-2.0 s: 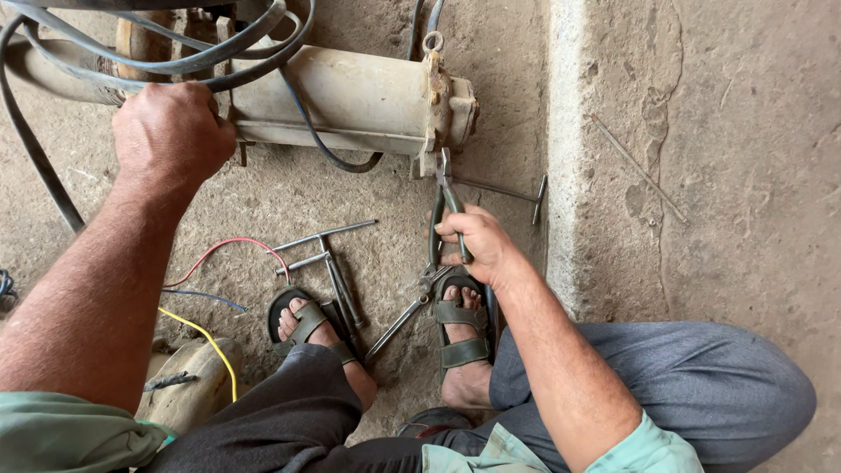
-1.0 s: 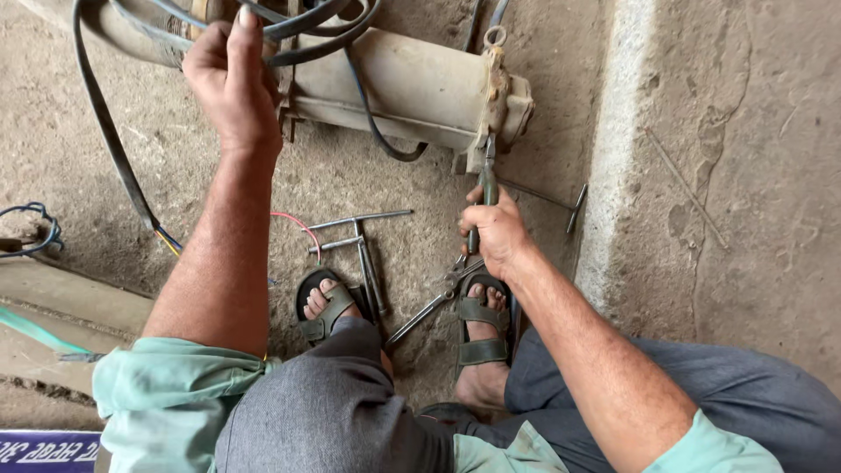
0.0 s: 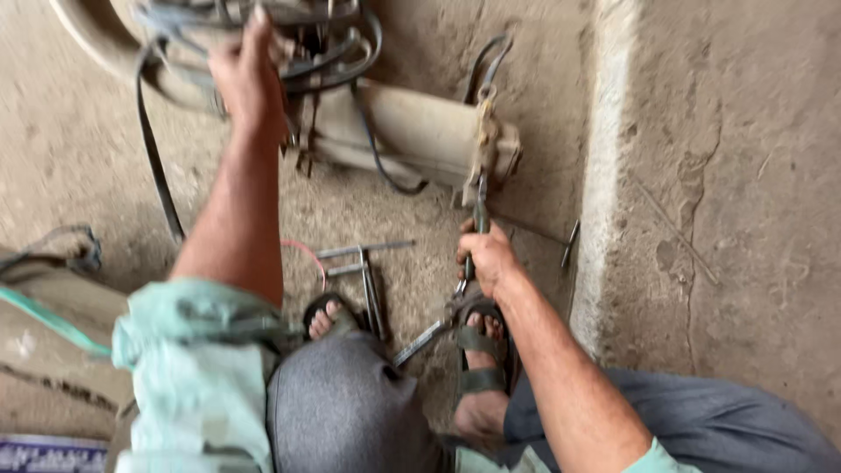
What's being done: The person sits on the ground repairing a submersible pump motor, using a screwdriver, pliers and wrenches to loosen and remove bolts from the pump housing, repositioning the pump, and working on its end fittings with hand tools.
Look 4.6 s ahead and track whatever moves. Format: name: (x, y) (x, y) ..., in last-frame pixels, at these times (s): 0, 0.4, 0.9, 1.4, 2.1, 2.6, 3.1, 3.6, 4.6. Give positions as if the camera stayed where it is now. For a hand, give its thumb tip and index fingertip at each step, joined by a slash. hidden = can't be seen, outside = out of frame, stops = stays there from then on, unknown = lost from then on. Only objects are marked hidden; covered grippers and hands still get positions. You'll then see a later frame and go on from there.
steel ring spanner: hidden hidden hidden (293, 145) (296, 151) hidden hidden hidden (284, 117)
left hand: (267, 20)/(273, 45) (238, 66)/(250, 101) (263, 97)/(276, 122) (298, 123)/(298, 152) (296, 139)/(298, 160) (254, 84)/(275, 120) outside (336, 20)/(331, 38) (276, 82)/(279, 113)

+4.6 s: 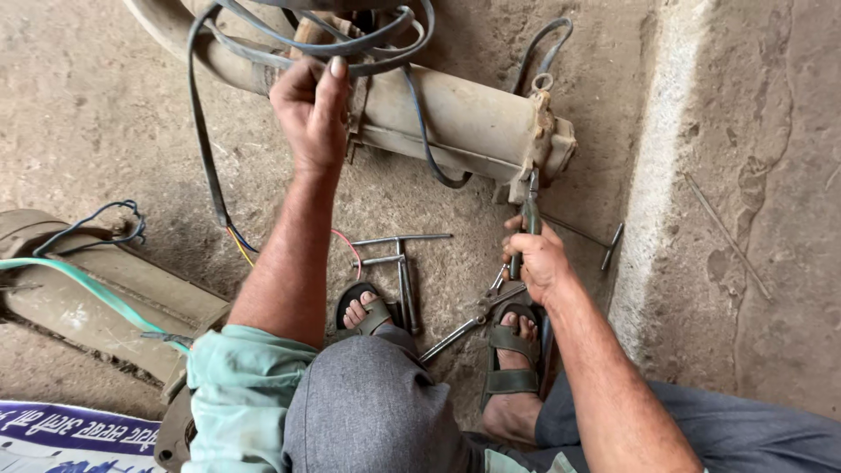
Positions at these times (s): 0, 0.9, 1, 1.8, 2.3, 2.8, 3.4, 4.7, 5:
steel ring spanner: (338, 100) (333, 117) (333, 116) hidden hidden hidden (329, 108) (332, 67) (342, 67)
left hand: (334, 63)/(332, 96) (321, 91)/(323, 121) (327, 90)/(329, 121) outside/(376, 28) (332, 52)/(332, 86) (327, 65)/(337, 93) (309, 84)/(321, 116) (342, 58)/(333, 40) (348, 57)/(333, 57)

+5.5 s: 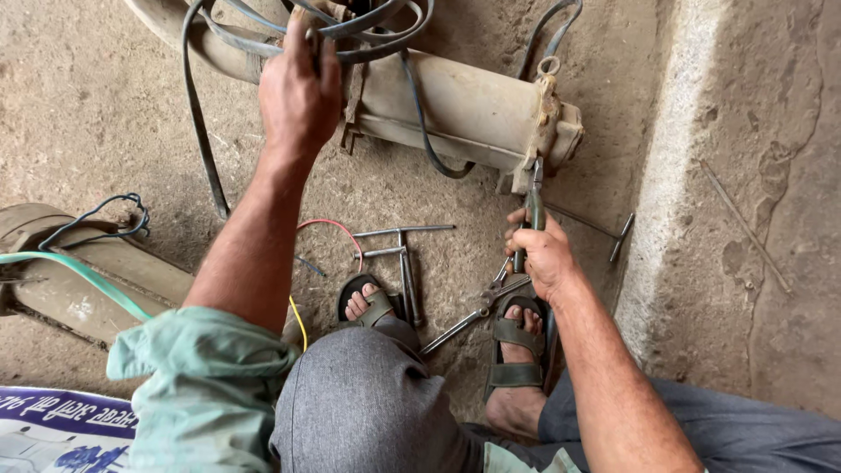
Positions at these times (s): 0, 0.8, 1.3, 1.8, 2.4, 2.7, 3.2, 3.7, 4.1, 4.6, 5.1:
green-handled pliers: (535, 206) (534, 207) (539, 208) (565, 209) (577, 189) (581, 189) (574, 191) (568, 232) (576, 226) stops
steel ring spanner: (315, 53) (315, 124) (346, 57) (314, 116) (329, 75) (318, 81) (314, 92) (314, 77) (322, 73) (327, 80) (361, 56)
left hand: (326, 42)/(316, 37) (327, 103)/(322, 104) (356, 49)/(339, 55) (326, 103)/(317, 111) (339, 72)/(322, 85) (333, 77)/(316, 89) (327, 85)/(315, 98) (329, 74)/(314, 86) (330, 74)/(319, 85) (339, 78)/(330, 82) (363, 61)/(356, 61)
right hand: (513, 243)/(512, 219) (511, 244)/(510, 220) (523, 243)/(518, 220) (567, 251)/(548, 224) (598, 220)/(588, 196) (603, 228)/(581, 210) (589, 218)/(584, 208) (577, 251)/(578, 219) (482, 154)/(487, 124) (488, 150)/(496, 148) (490, 145)/(491, 146)

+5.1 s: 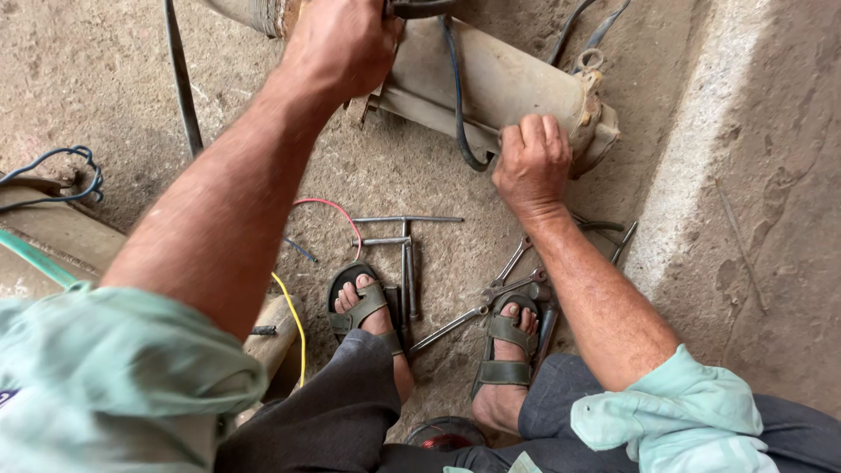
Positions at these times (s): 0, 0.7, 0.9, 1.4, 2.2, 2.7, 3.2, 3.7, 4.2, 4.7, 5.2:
steel ring spanner: (389, 13) (368, 28) (374, 19) (358, 25) (375, 17) (373, 28) (347, 81) (353, 79) (358, 77) (338, 73) (319, 69)
left hand: (392, 21)/(382, 19) (378, 26)/(359, 21) (383, 21)/(365, 18) (373, 34)/(354, 36) (388, 19)/(365, 24) (385, 30)/(363, 26) (366, 80)/(356, 68) (392, 12)/(378, 28) (371, 80)/(356, 72) (382, 7)/(374, 19) (350, 70)/(338, 72)
right hand: (509, 135)/(510, 137) (495, 135)/(505, 137) (492, 128)/(498, 121) (492, 137)/(492, 137) (478, 134)/(484, 134) (475, 128)/(477, 130) (471, 126)/(469, 107) (473, 126)/(472, 122) (496, 127)/(495, 127) (496, 129)/(495, 128) (606, 204)/(605, 209)

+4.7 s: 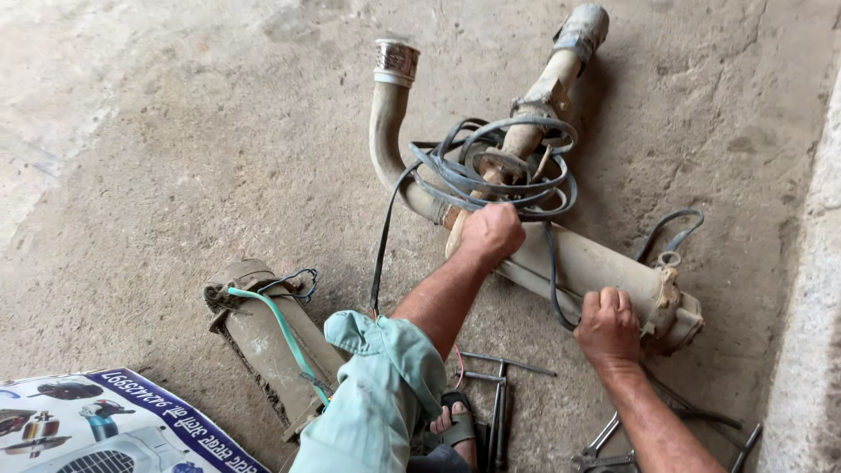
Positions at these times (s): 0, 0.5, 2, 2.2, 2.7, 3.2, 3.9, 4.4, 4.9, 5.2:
green-handled pliers: (691, 420) (691, 420) (747, 370) (713, 394) (690, 388) (690, 381) (683, 389) (690, 376) (680, 388) (672, 396)
steel ring spanner: (476, 256) (464, 252) (477, 268) (473, 268) (468, 272) (494, 227) (466, 272) (476, 233) (463, 271) (466, 246)
left hand: (511, 221)/(505, 226) (484, 255)/(476, 255) (472, 280)/(463, 279) (468, 281)/(456, 283) (466, 283)/(456, 281) (503, 229)/(489, 229) (469, 275)/(470, 268) (483, 235)/(471, 248) (466, 274)/(468, 266) (481, 246)/(469, 257)
right hand: (593, 309)/(592, 307) (722, 403)/(722, 409) (741, 404)/(727, 392) (713, 432)/(698, 420) (692, 421)/(691, 415) (696, 405)/(713, 393) (691, 418)/(686, 417) (690, 409)/(707, 397) (683, 414)/(681, 418) (673, 419)/(689, 420)

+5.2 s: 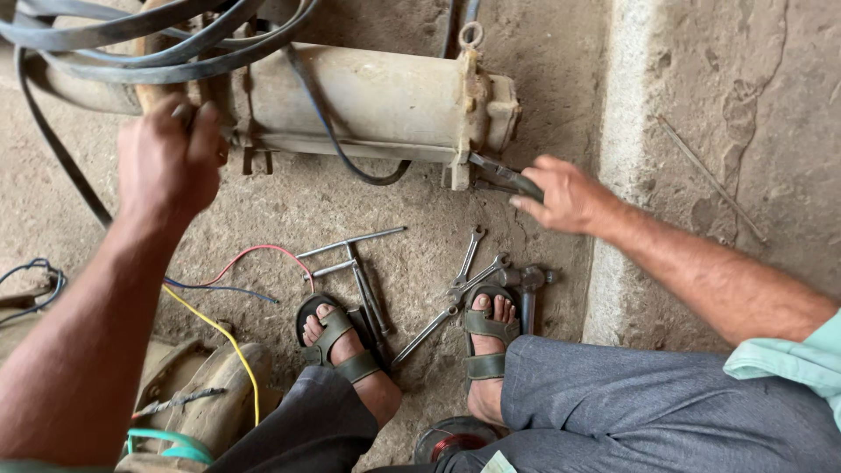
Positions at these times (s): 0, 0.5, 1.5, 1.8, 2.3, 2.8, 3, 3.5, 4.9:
green-handled pliers: (515, 180) (521, 172) (524, 170) (525, 172) (529, 166) (533, 171) (537, 152) (538, 163) (538, 166)
steel ring spanner: (189, 121) (206, 162) (201, 94) (196, 130) (208, 101) (196, 108) (217, 74) (205, 131) (202, 118)
left hand: (209, 111)/(210, 133) (216, 161)/(218, 156) (213, 93)/(213, 113) (217, 121)/(220, 133) (218, 103)/(220, 119) (213, 101)/(218, 117) (212, 82)/(216, 102) (220, 121)/(223, 128) (186, 94)/(206, 118)
right hand: (519, 204)/(534, 195) (528, 205)/(526, 202) (525, 196)/(535, 181) (528, 197)/(526, 202) (535, 199)/(527, 187) (536, 197)/(550, 192) (544, 177)/(557, 159) (541, 197)/(534, 189) (541, 193)/(558, 194)

